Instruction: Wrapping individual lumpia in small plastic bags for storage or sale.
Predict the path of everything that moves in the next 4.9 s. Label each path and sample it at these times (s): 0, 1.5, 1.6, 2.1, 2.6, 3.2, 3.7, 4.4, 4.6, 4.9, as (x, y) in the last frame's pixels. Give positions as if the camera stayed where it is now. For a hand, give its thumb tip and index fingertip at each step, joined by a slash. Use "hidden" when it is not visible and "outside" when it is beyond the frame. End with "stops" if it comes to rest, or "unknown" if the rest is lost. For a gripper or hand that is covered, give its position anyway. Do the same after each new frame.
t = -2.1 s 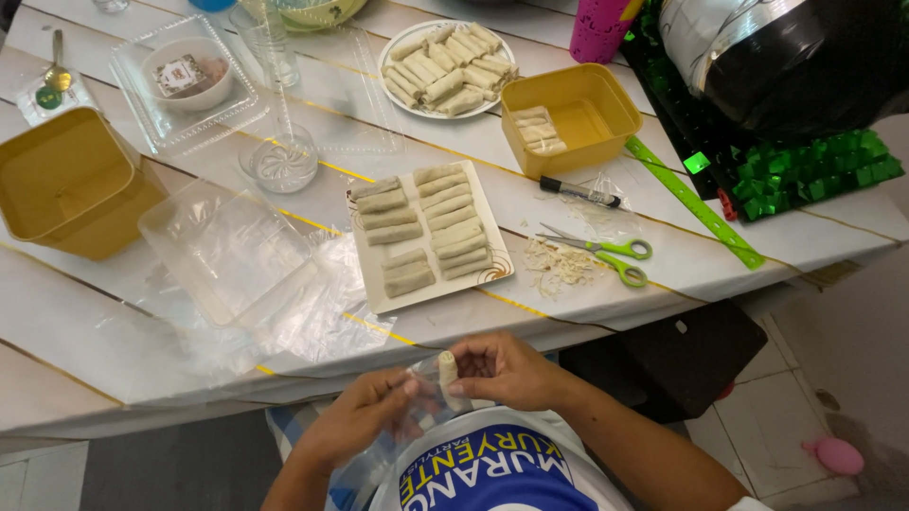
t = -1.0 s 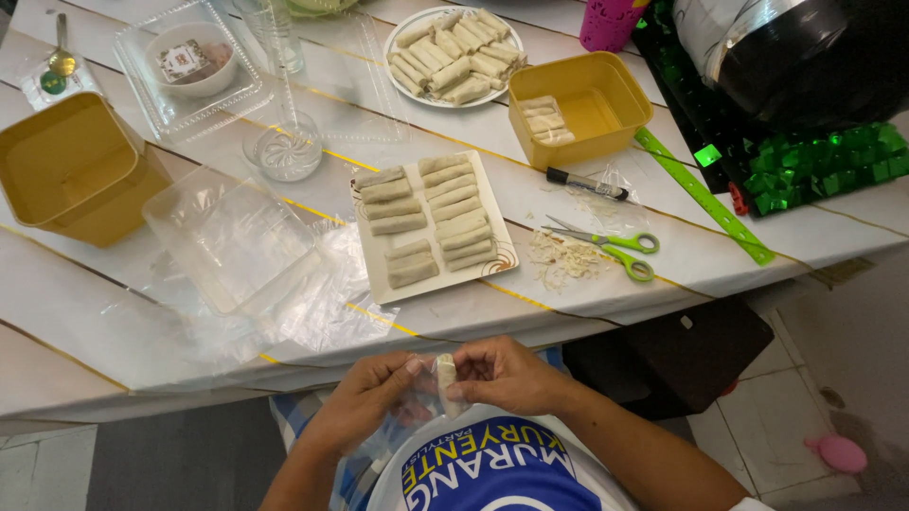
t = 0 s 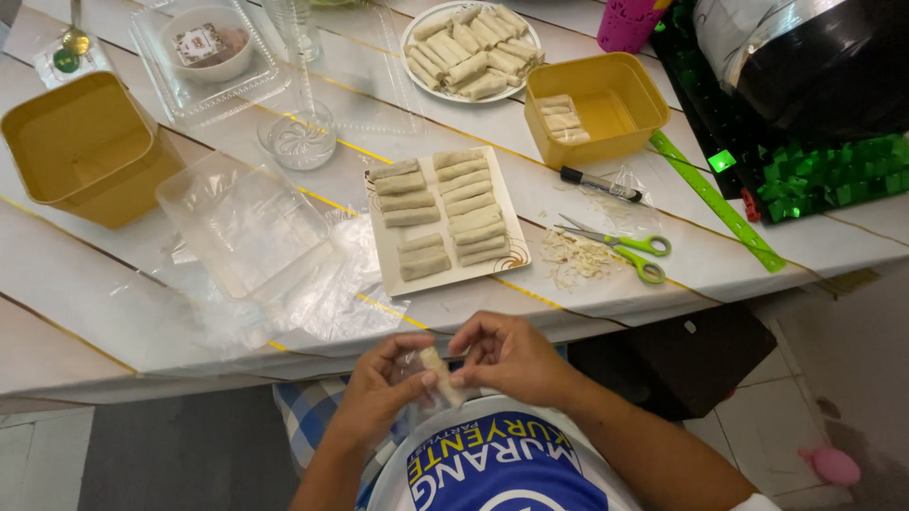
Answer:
small clear plastic bag: (423, 397) (462, 354) (463, 353) (469, 337) (471, 325) (475, 322) (467, 325) (467, 323) (463, 326) (460, 327)
lumpia roll: (440, 376) (469, 327) (472, 325) (472, 314) (472, 298) (482, 305) (465, 342) (464, 347) stops
left hand: (437, 377)/(435, 346) (449, 339)/(459, 323) (451, 339)/(461, 323) (448, 332)/(448, 305) (459, 323)/(466, 305) (472, 315)/(474, 313) (456, 311)/(460, 308) (453, 305)/(458, 296) stops
right hand: (451, 385)/(455, 352) (475, 306)/(473, 312) (481, 301)/(474, 312) (480, 292)/(468, 304) (480, 280)/(470, 284) (491, 282)/(476, 290) (485, 288)/(474, 288) (491, 286)/(487, 281) (499, 249)/(494, 239) (480, 242)/(473, 235)

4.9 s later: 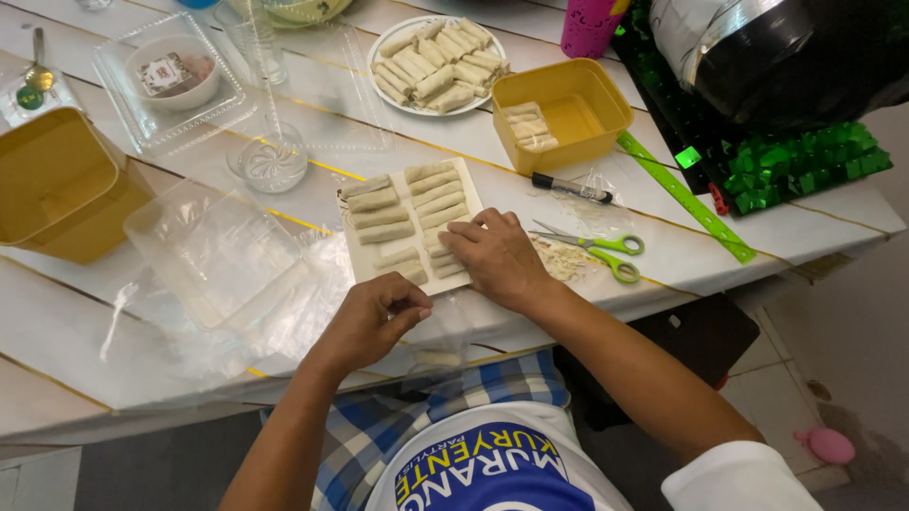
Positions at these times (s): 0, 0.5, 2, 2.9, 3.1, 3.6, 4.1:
right hand: (454, 251)/(447, 244) (502, 218)/(491, 181) (454, 237)/(448, 234) (450, 265)/(444, 240) (449, 261)/(446, 227) (457, 240)/(447, 235) (436, 244)/(437, 238)

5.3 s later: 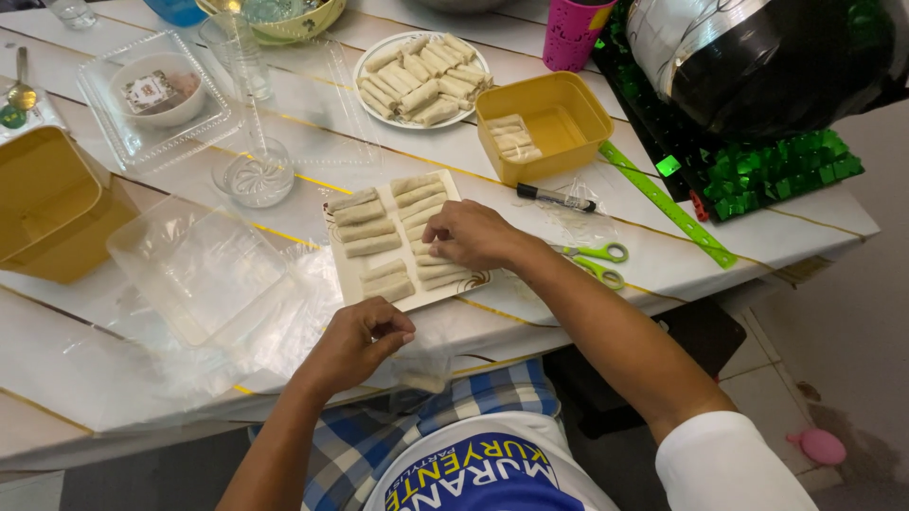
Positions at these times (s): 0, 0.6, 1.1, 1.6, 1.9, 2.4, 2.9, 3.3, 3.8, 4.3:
small clear plastic bag: (422, 359) (421, 360) (426, 361) (428, 361) (427, 361) (428, 367) (426, 372) (421, 364) (413, 348) (406, 345)
lumpia roll: (422, 380) (421, 381) (424, 381) (425, 381) (424, 381) (425, 384) (425, 385) (420, 377) (415, 365) (406, 366)
lumpia roll: (438, 236) (444, 229) (458, 247) (427, 310) (421, 327) (428, 343) (425, 352) (423, 360) (419, 356) (411, 360)
left hand: (407, 339)/(411, 332) (407, 341)/(411, 334) (410, 344)/(417, 339) (415, 349)/(421, 343) (415, 350)/(421, 344) (413, 354)/(420, 350) (419, 355)/(418, 350) (411, 338)/(413, 333) (384, 316)/(389, 310) (383, 313)/(386, 310)
right hand: (433, 250)/(431, 244) (438, 231)/(433, 220) (457, 234)/(453, 224) (431, 307)/(425, 294) (426, 328)/(421, 320) (428, 345)/(426, 340) (429, 352)/(435, 357) (442, 339)/(442, 334) (416, 308)/(425, 302) (413, 299)/(416, 300)

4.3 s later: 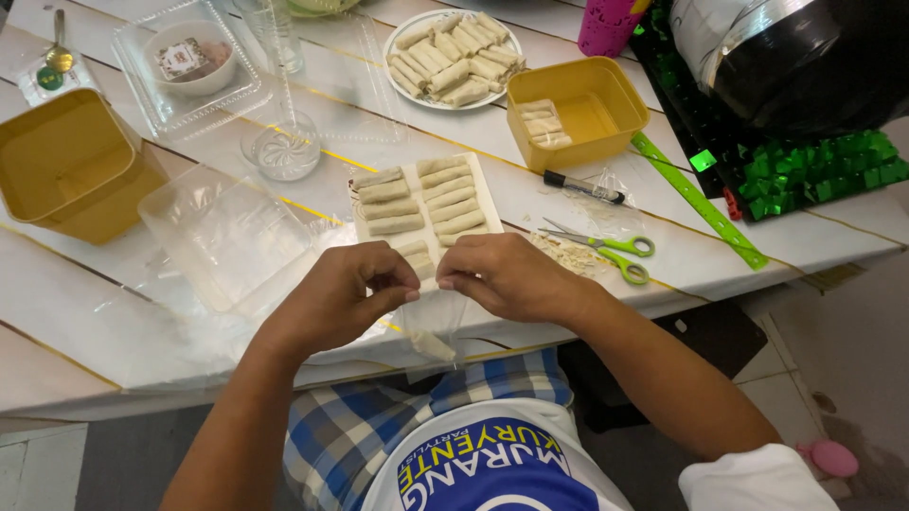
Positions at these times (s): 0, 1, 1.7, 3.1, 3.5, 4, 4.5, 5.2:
small clear plastic bag: (432, 326) (444, 297) (426, 294) (418, 339) (432, 340) (412, 333) (407, 331) (428, 291)
lumpia roll: (430, 348) (447, 318) (405, 323) (385, 363) (408, 378) (372, 366) (363, 357) (395, 332)
lumpia roll: (436, 342) (452, 310) (414, 318) (400, 361) (423, 375) (387, 363) (379, 355) (411, 329)
left hand: (410, 293)/(413, 290) (380, 305)/(341, 248) (397, 337)/(409, 319) (412, 361)/(382, 333) (420, 376)/(406, 344) (390, 367)/(363, 343) (382, 361)/(353, 331) (408, 330)/(385, 312)
right hand: (441, 281)/(444, 282) (436, 258)/(434, 258) (461, 235)/(455, 235) (456, 285)/(451, 273) (448, 281)/(448, 275) (473, 279)/(472, 275) (479, 277)/(484, 294) (481, 227)/(480, 238)

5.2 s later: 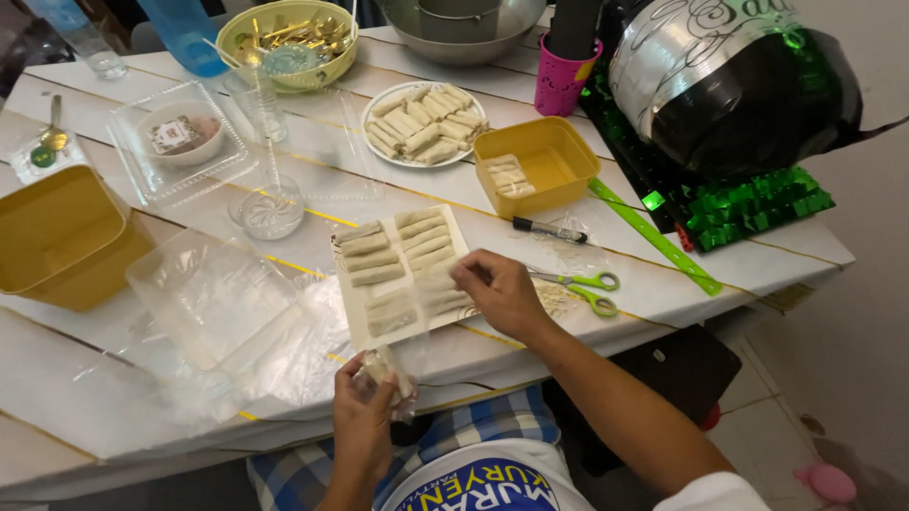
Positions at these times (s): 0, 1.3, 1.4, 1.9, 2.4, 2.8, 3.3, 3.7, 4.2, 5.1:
small clear plastic bag: (409, 334) (398, 320) (398, 325) (390, 339) (398, 335) (401, 334) (400, 334) (401, 331) (397, 328) (390, 330)
lumpia roll: (379, 376) (399, 365) (400, 367) (398, 365) (413, 357) stops
lumpia roll: (395, 372) (405, 354) (405, 355) (402, 353) (410, 347) stops
lumpia roll: (435, 271) (435, 271) (435, 271) (435, 271) (435, 271) (435, 271) (435, 271) (435, 271) (435, 270) (441, 241)
left hand: (392, 373)/(369, 357) (386, 346)/(358, 322) (403, 333)/(362, 303) (364, 303)/(364, 303) (383, 307)/(383, 311) (369, 294)/(370, 296) (367, 300)/(367, 306) (362, 293)/(365, 301) (359, 287)/(360, 295) (348, 294)/(327, 284)
right hand: (454, 270)/(455, 280) (405, 249)/(426, 263) (407, 253)/(418, 264) (422, 345)/(424, 316) (434, 333)/(436, 334) (447, 348)/(447, 332) (445, 357)/(443, 339) (462, 316)/(459, 303) (440, 299)/(431, 290) (438, 254)/(437, 229)

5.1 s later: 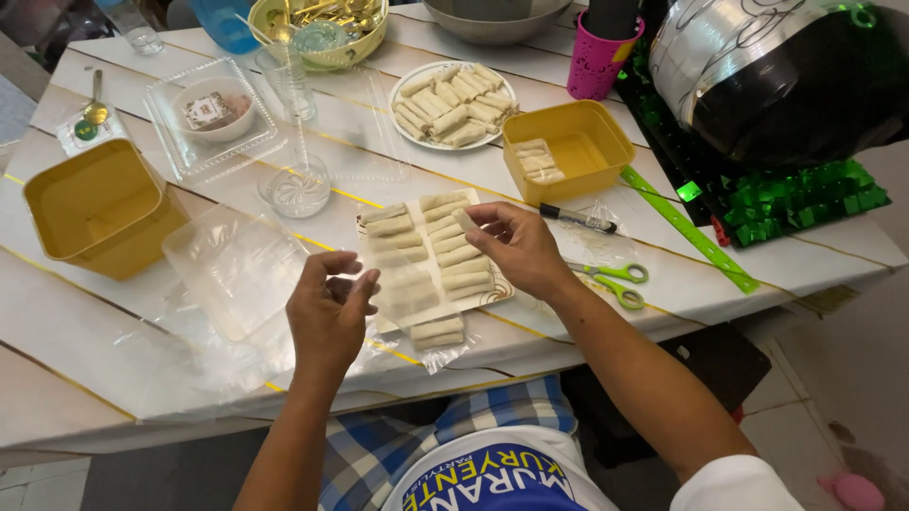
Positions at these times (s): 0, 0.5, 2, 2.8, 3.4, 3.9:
small clear plastic bag: (415, 309) (419, 310) (423, 316) (424, 321) stops
lumpia roll: (467, 223) (445, 212) (381, 238) (389, 268) (402, 278) (417, 296)
left hand: (374, 272)/(354, 262) (372, 269)/(348, 261) (399, 287)/(405, 288) (387, 291)/(392, 293) (394, 288)/(396, 286) (397, 288)/(399, 288)
right hand: (465, 236)/(465, 211) (442, 226)/(441, 197) (390, 246)/(377, 218) (397, 276)/(386, 260) (412, 289)/(404, 279) (409, 286)/(406, 286)

